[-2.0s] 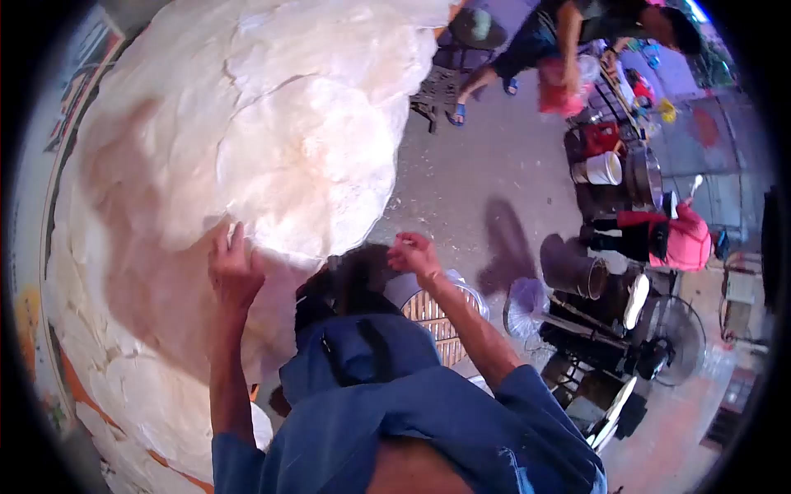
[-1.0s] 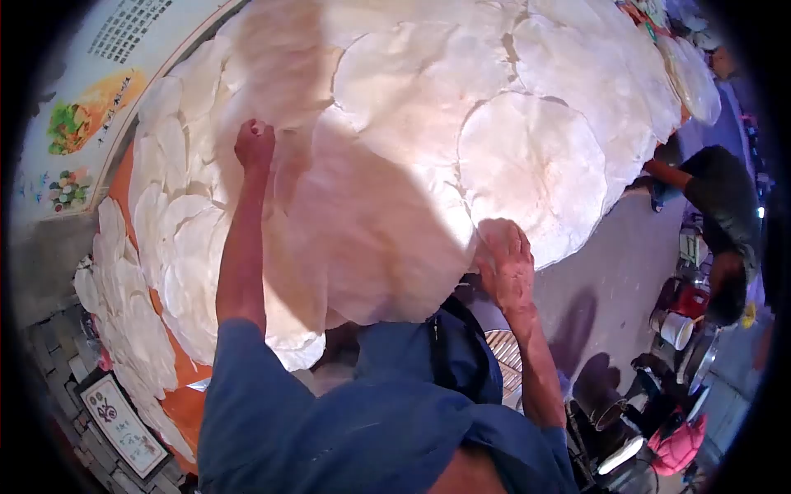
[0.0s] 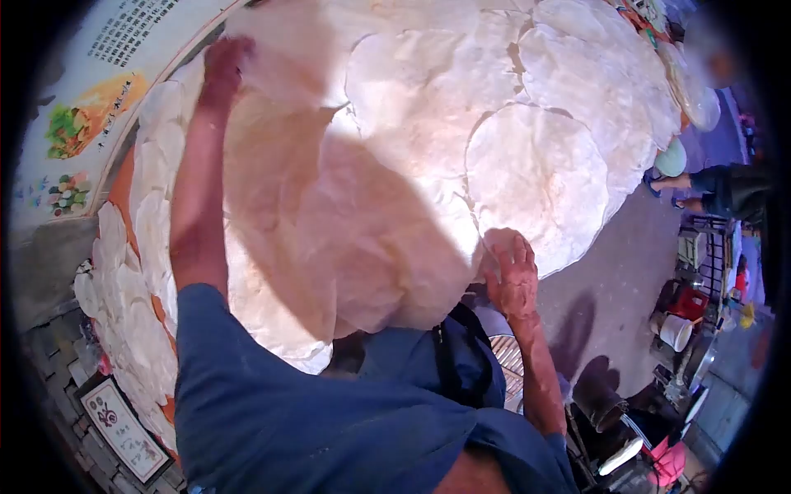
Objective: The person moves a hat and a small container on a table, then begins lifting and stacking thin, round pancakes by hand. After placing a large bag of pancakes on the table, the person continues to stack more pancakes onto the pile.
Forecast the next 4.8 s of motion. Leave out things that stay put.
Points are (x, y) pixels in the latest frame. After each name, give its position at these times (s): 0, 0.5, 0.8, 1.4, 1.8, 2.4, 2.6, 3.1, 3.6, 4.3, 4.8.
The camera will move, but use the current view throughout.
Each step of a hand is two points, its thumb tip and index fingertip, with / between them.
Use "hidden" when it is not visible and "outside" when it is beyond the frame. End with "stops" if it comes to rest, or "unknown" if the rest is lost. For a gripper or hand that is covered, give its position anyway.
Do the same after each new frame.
thin round pancake: (290, 56) (416, 13) (487, 161) (487, 190) (490, 192) (656, 288) (682, 319) (681, 346) (686, 331) (714, 187) (675, 95)
thin round pancake: hidden hidden hidden hidden hidden (429, 201) (408, 195) (646, 149) (620, 113) (621, 114) (646, 115)
right hand: (491, 271)/(497, 245) (514, 259)/(524, 236) (616, 247)/(609, 237) (456, 253)/(472, 222) (482, 238)/(481, 228) (690, 320)/(688, 307) (695, 338)/(695, 328) (692, 350)/(694, 345) (698, 336)/(698, 333) (733, 181)/(731, 176) (699, 107)/(695, 103)

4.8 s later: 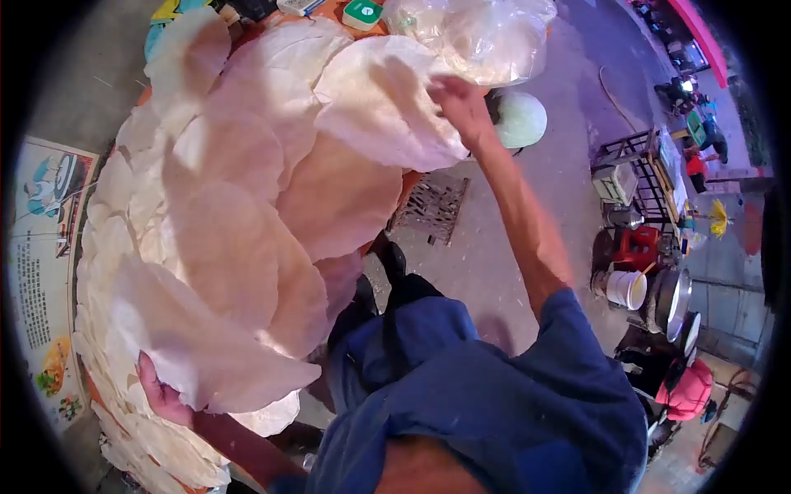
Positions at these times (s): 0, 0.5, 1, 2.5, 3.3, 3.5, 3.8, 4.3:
thin round pancake: (386, 101) (392, 111) (402, 110) stops
thin round pancake: (204, 340) (231, 203) (283, 175) (338, 56) (324, 53) (323, 56) (318, 54) (325, 53)
left hand: (147, 371)/(136, 348) (114, 266)/(120, 238) (191, 228)/(180, 202) (211, 290)/(194, 275) (252, 301)/(228, 288) (231, 328)/(211, 319) (204, 342)/(189, 339) (218, 342)/(207, 341)
right hand: (430, 89)/(433, 80) (459, 108)/(463, 102) (438, 128)/(446, 114) (397, 23)/(398, 29) (350, 48)/(347, 33) (349, 37)/(339, 21) (358, 40)/(345, 27) (350, 3)/outside

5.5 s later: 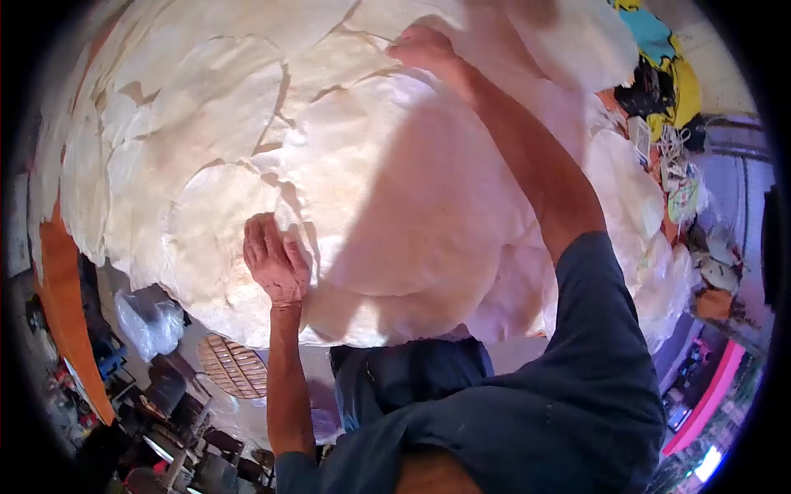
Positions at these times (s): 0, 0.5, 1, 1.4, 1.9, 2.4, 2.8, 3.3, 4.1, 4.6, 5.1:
thin round pancake: (365, 56) (356, 33) (418, 123) (459, 196) (465, 163) (578, 188) (653, 247) stops
thin round pancake: hidden hidden hidden hidden hidden hidden hidden (641, 298) (643, 159) stops
thin round pancake: hidden hidden hidden hidden hidden (435, 227) (445, 229) (446, 226) (485, 229) (615, 262) (631, 245)
right hand: (387, 49)/(405, 45) outside unknown

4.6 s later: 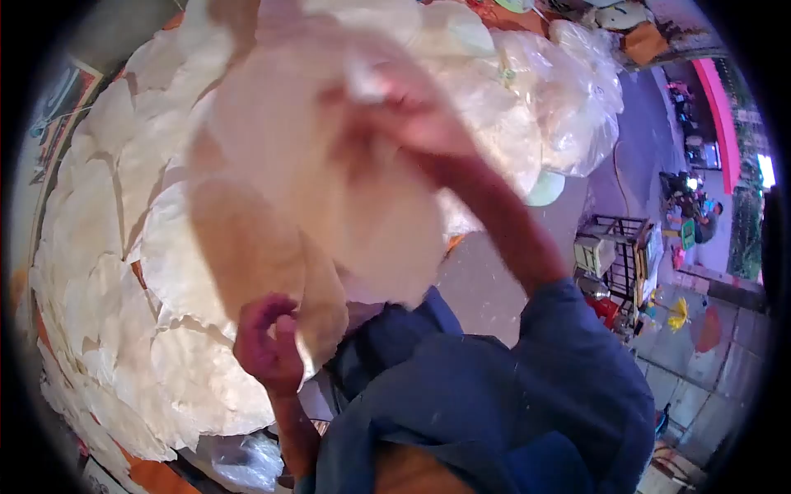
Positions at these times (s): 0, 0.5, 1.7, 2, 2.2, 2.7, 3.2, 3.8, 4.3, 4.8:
thin round pancake: (334, 161) (355, 114) hidden hidden hidden hidden hidden hidden hidden hidden
large clear bag of pancakes with blue writing: (556, 101) (556, 101) (556, 101) (556, 101) (556, 101) (556, 101) (556, 101) (568, 112) (577, 103) (568, 103)
left hand: (283, 314)/(277, 295) (281, 328)/(276, 312) (369, 324)/(370, 304) (367, 324)/(369, 304) (370, 324)/(371, 303) (404, 312)/(400, 295) (533, 261)/(539, 246) (560, 206)/(567, 188) (559, 189)/(564, 170) (542, 136)/(541, 140)
right hand: (349, 123)/(332, 112) (372, 181)/(349, 157) (480, 318)/(477, 322) (477, 332)/(473, 335) (484, 325)/(479, 327) (511, 318)/(505, 321) (558, 270)/(550, 271) (587, 158)/(564, 155) (590, 140)/(586, 139) (593, 138)/(580, 131)

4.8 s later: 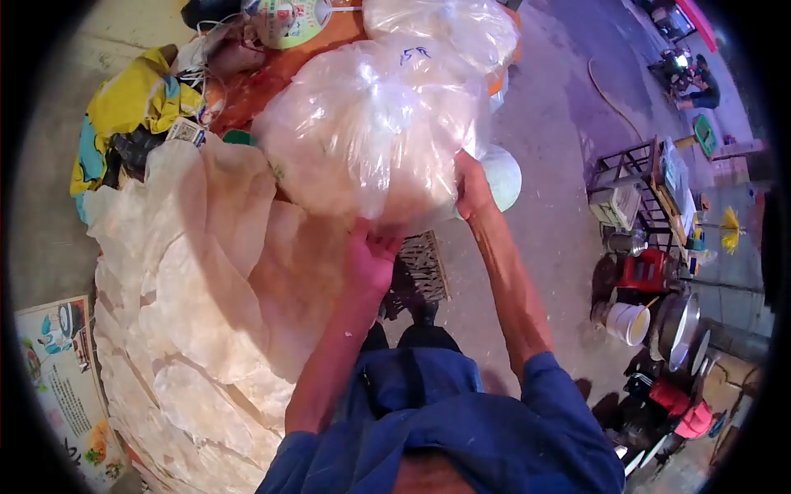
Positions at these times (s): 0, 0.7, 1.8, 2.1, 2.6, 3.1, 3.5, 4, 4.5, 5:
large clear bag of pancakes with blue writing: (373, 136) (370, 132) (367, 137) (364, 139) (371, 132) (361, 125) (364, 93) (377, 76) (379, 72) (363, 63)
left hand: (357, 215)/(373, 208) (372, 217)/(377, 211) (382, 217)/(374, 208) (380, 215)/(373, 208) (374, 218)/(375, 210) (346, 205)/(366, 195) (377, 161)/(397, 153) (362, 167)/(351, 163) (334, 140)/(333, 135) (366, 154)/(365, 145)
right hand: (451, 148)/(437, 143) (445, 166)/(444, 159) (450, 166)/(449, 164) (448, 166)/(450, 158) (463, 141)/(449, 137) (449, 121)/(440, 115) (444, 56)/(444, 47) (467, 138)/(463, 142) (419, 129)/(421, 128) (395, 174)/(398, 148)

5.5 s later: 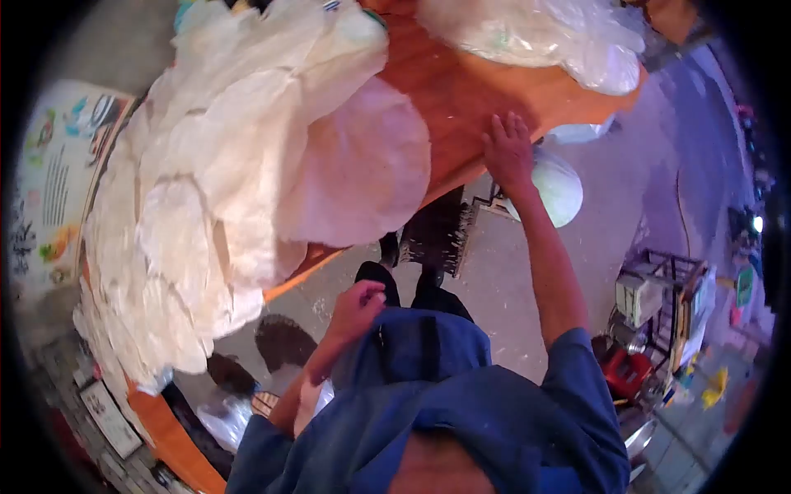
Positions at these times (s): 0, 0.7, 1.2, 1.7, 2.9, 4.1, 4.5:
left hand: (380, 297)/(381, 288) (308, 380)/(305, 373) (293, 409)/(296, 407) (340, 434)/(343, 432) (277, 444)/(279, 441) (237, 426)/(239, 425) (208, 438)/(211, 435)
right hand: (487, 139)/(498, 116) (465, 351)/(471, 350) (343, 335)/(350, 328) (283, 367)/(279, 360) (231, 412)/(230, 408) (137, 376)/(131, 367) (141, 366)/(134, 359)

